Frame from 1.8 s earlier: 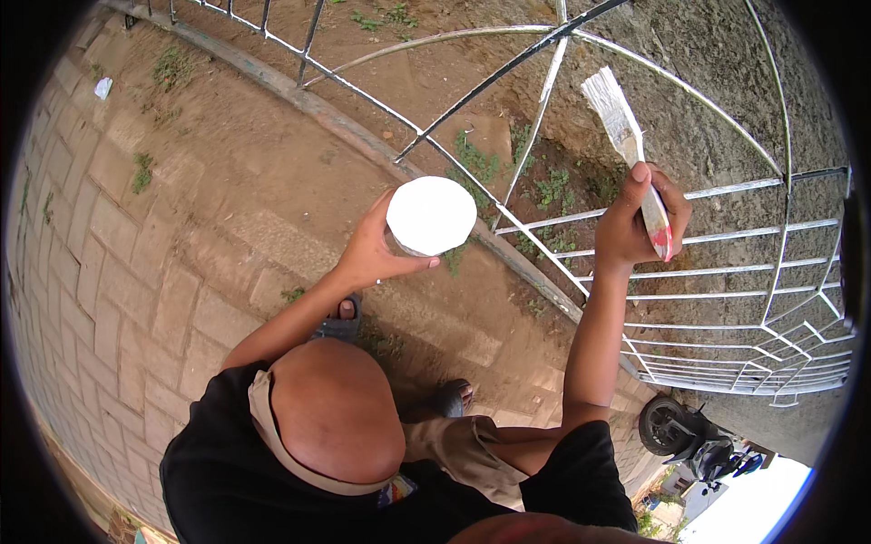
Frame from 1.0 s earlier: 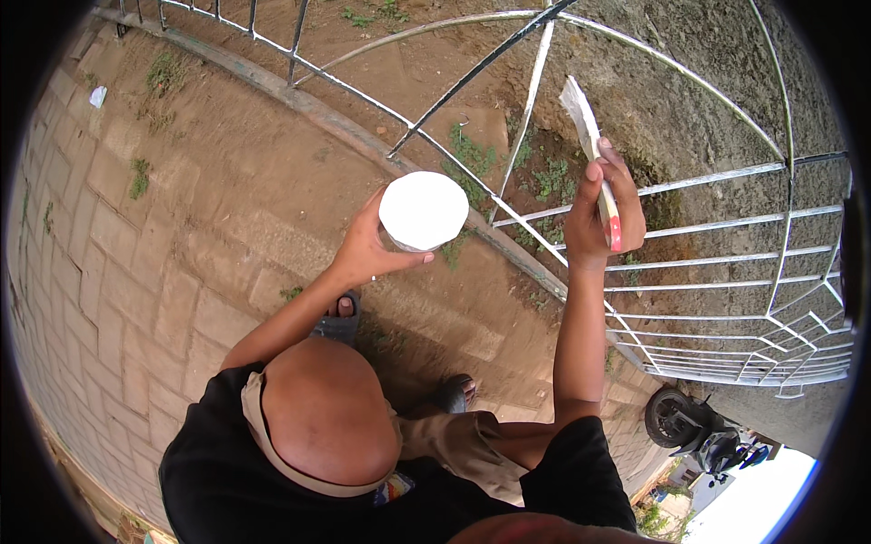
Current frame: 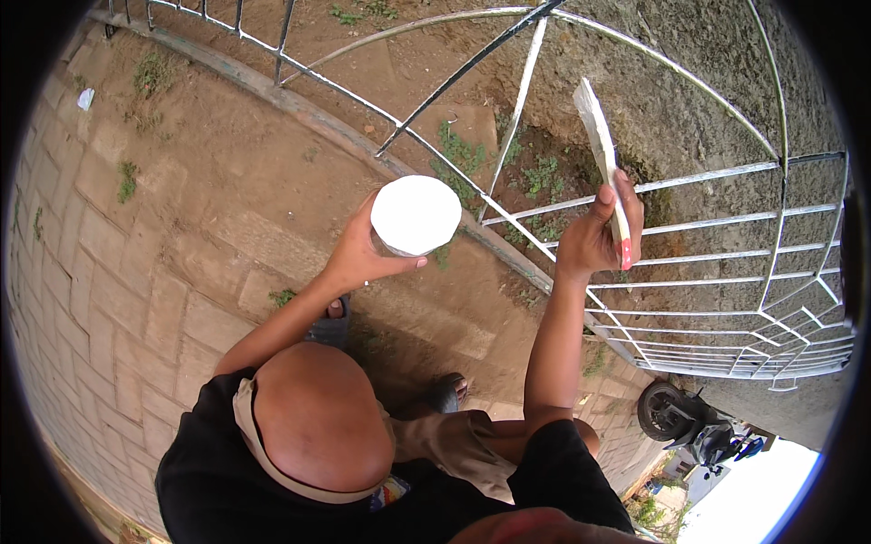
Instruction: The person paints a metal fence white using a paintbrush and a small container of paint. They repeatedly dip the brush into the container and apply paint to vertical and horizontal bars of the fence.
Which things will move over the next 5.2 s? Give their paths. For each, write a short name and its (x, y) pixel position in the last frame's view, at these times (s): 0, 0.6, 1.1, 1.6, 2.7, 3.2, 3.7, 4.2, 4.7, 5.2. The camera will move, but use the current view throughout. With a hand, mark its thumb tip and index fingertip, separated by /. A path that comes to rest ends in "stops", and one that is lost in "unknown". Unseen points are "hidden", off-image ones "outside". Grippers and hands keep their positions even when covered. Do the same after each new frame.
paintbrush with red-tipped handle: (606, 166) (548, 154) (488, 192) (537, 184) (549, 191) (458, 204) (533, 203) (481, 204) (529, 214) (498, 214)
plastic cup of white paint: (414, 218) (418, 226) (390, 222) (372, 210) (335, 206) (333, 206) (332, 203) (331, 204) (337, 204) (327, 202)
left hand: (421, 261)/(404, 193) (425, 269)/(409, 203) (411, 265)/(393, 210) (398, 256)/(378, 209) (375, 249)/(353, 193) (372, 247)/(348, 191) (371, 244)/(348, 189) (369, 244)/(345, 189) (375, 245)/(351, 188) (369, 244)/(335, 181)
right hand: (600, 181)/(620, 174) (543, 170)/(558, 161) (493, 201)/(506, 194) (526, 194)/(541, 191) (526, 188)/(540, 185) (450, 210)/(457, 209) (523, 203)/(531, 203) (478, 208)/(488, 206) (514, 213)/(523, 214) (490, 217)/(497, 215)

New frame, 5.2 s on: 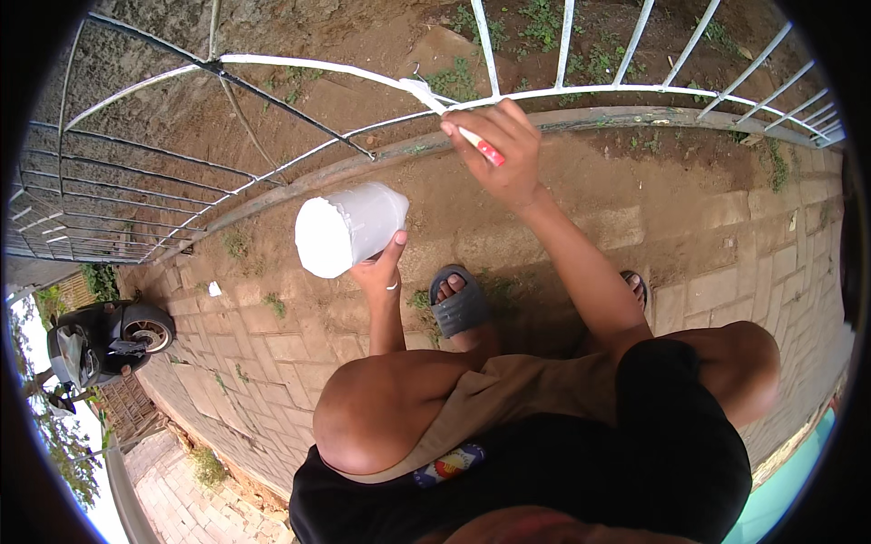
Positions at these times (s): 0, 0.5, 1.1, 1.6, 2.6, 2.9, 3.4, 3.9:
paintbrush with red-tipped handle: (452, 120) (428, 152) (495, 98) (485, 110) (462, 152) (511, 95) (488, 80) (391, 74)
plastic cup of white paint: (350, 228) (344, 225) (347, 227) (359, 217) (368, 205) (367, 205) (368, 202) (361, 209)
left hand: (402, 229)/(350, 209) (394, 225)/(351, 205) (398, 229)/(351, 209) (411, 225)/(371, 204) (420, 216)/(388, 199) (419, 218)/(385, 199) (418, 214)/(377, 193) (407, 218)/(373, 199)
right hand: (448, 129)/(450, 122) (434, 149)/(436, 145) (486, 106)/(488, 99) (485, 114)/(486, 106) (459, 149)/(461, 142) (506, 102)/(508, 97) (488, 89)/(489, 80) (397, 78)/(397, 66)

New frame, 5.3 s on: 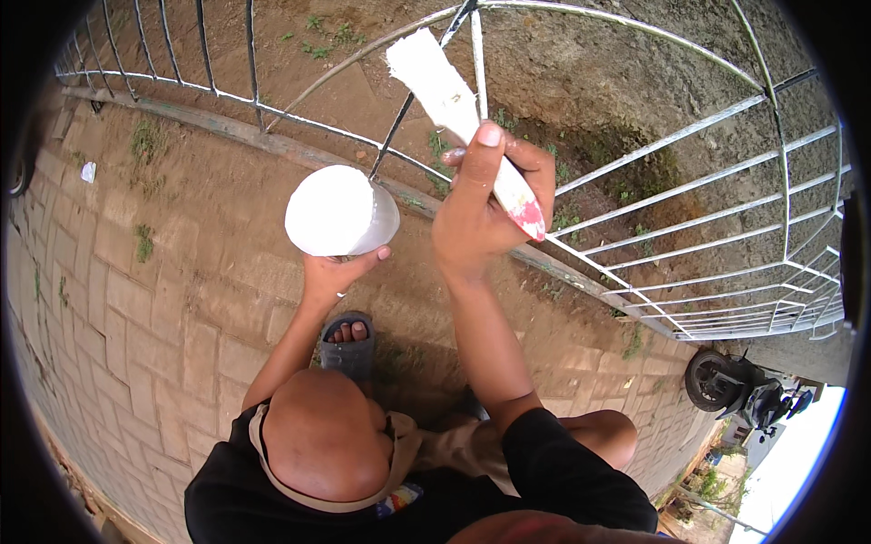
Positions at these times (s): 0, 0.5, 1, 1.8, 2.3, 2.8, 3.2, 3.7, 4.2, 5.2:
paintbrush with red-tipped handle: (467, 128) (529, 96) (529, 89) (531, 135) (514, 207) (583, 281) (509, 309) (496, 312) (542, 288) (553, 229)
plastic cup of white paint: (340, 212) (336, 213) (333, 212) (341, 215) (346, 221) (438, 270) (457, 298) (467, 299) (461, 281) (394, 220)
left hand: (381, 251)/(352, 211) (377, 251)/(349, 214) (376, 251)/(348, 216) (384, 254)/(355, 216) (387, 262)/(357, 222) (455, 309)/(438, 250) (456, 322)/(456, 265) (460, 323)/(460, 265) (453, 310)/(445, 254) (421, 255)/(389, 211)
right hand: (486, 131)/(496, 136) (537, 100)/(539, 104) (529, 97)/(542, 95) (538, 140)/(539, 142) (517, 209)/(521, 207) (584, 275)/(588, 272) (497, 313)/(504, 301) (489, 317)/(493, 307) (533, 288)/(539, 279) (580, 230)/(573, 244)

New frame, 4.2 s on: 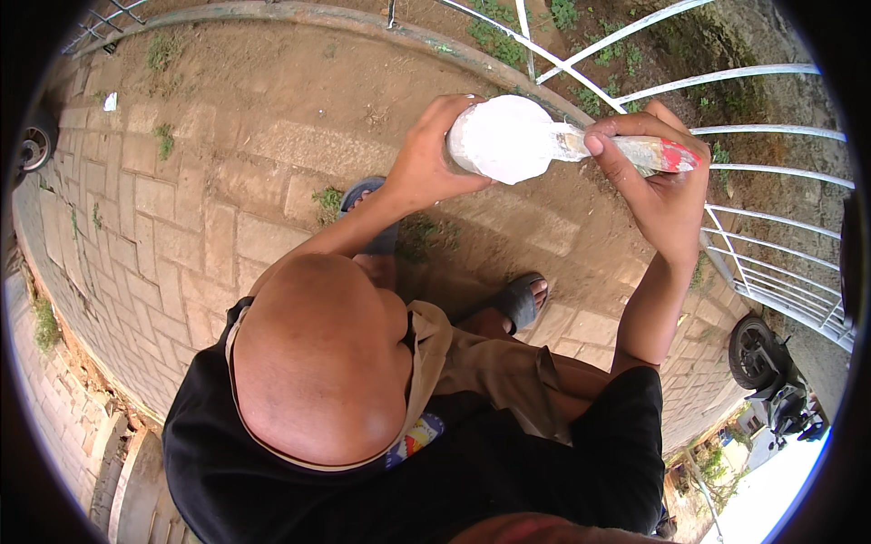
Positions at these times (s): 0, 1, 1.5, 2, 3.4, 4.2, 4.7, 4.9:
paintbrush with red-tipped handle: (599, 144) (618, 84) (534, 138) (512, 111) (516, 113) (479, 87) (514, 97) (504, 97)
plastic cup of white paint: (499, 139) (416, 63) (418, 60) (390, 72) (381, 74) (375, 75) (373, 74) (361, 75)
left hand: (488, 175)/(479, 102) (450, 103)/(410, 54) (457, 100)/(429, 61) (434, 110)/(394, 68) (429, 111)/(391, 66) (422, 109)/(379, 61) (416, 107)/(377, 63) (410, 109)/(370, 65)
right hand: (587, 142)/(596, 130) (655, 91)/(645, 109) (535, 143)/(538, 153) (514, 119)/(519, 126) (509, 117)/(517, 125) (474, 94)/(486, 99) (521, 98)/(518, 105) (503, 99)/(507, 109)

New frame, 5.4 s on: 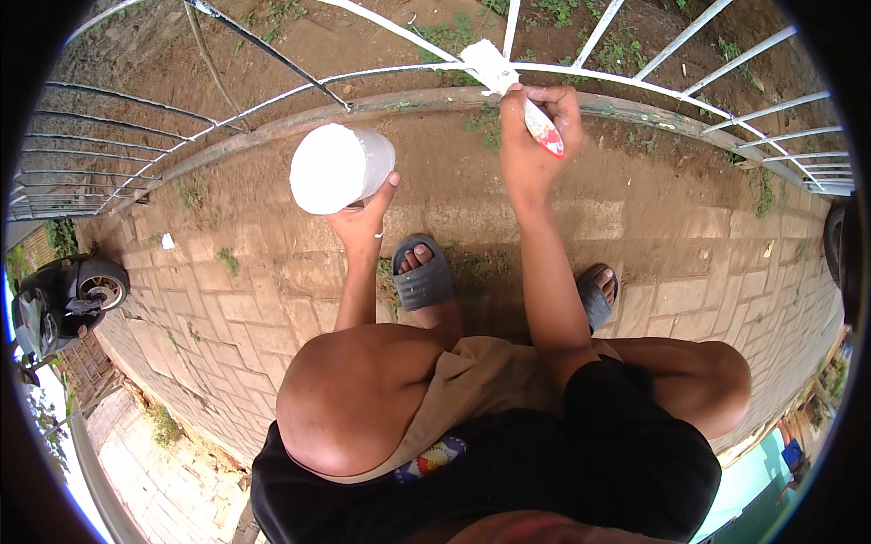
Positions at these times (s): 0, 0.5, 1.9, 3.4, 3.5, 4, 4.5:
paintbrush with red-tipped handle: (516, 95) (502, 60) (493, 51) (464, 105) (472, 98) (495, 113) (517, 99)
plastic cup of white paint: (342, 169) (346, 154) (337, 161) (326, 168) (327, 162) (328, 168) (323, 168)
left hand: (394, 175)/(341, 154) (395, 164)/(347, 145) (386, 170)/(341, 151) (374, 175)/(329, 158) (377, 172)/(332, 154) (380, 175)/(335, 157) (371, 174)/(331, 159)
right hand: (510, 89)/(526, 96) (509, 74)/(506, 58) (505, 52)/(502, 41) (474, 118)/(474, 112) (473, 111)/(473, 105) (496, 119)/(494, 113) (524, 108)/(526, 102)

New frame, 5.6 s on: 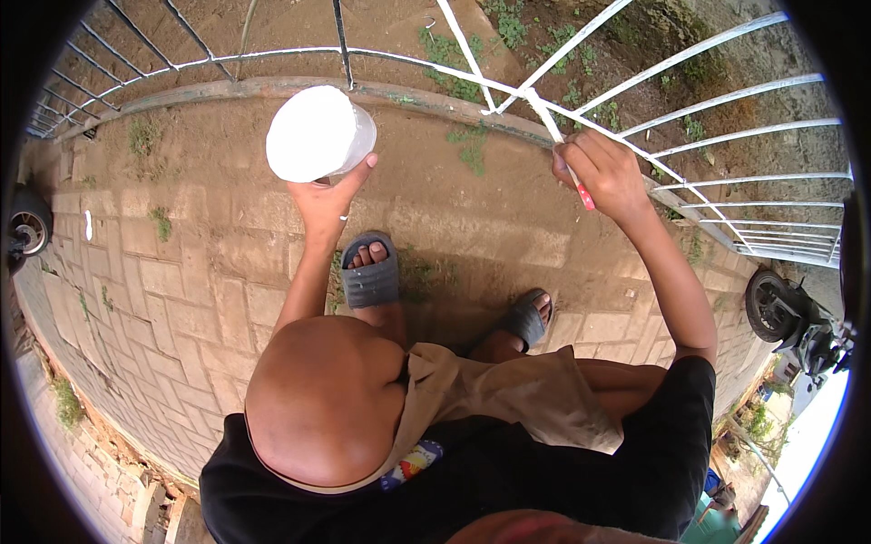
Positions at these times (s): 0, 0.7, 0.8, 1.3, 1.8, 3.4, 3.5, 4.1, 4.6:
paintbrush with red-tipped handle: (559, 146) (452, 95) (465, 108) (420, 127) (433, 119) (387, 113) (389, 110) (395, 100) (383, 100)
plastic cup of white paint: (320, 136) (297, 136) (295, 136) (283, 139) (286, 135) (260, 142) stops
left hand: (371, 159)/(330, 130) (353, 152)/(305, 128) (353, 148)/(301, 125) (340, 150)/(293, 129) (344, 148)/(297, 126) (320, 147)/(265, 127) stops
right hand: (566, 157)/(574, 161) (447, 109)/(467, 102) (446, 109)/(464, 105) (411, 136)/(424, 137) (424, 131)/(435, 129) (381, 119)/(390, 114) (384, 116)/(394, 110) (388, 109)/(397, 104) (375, 105)/(386, 99)

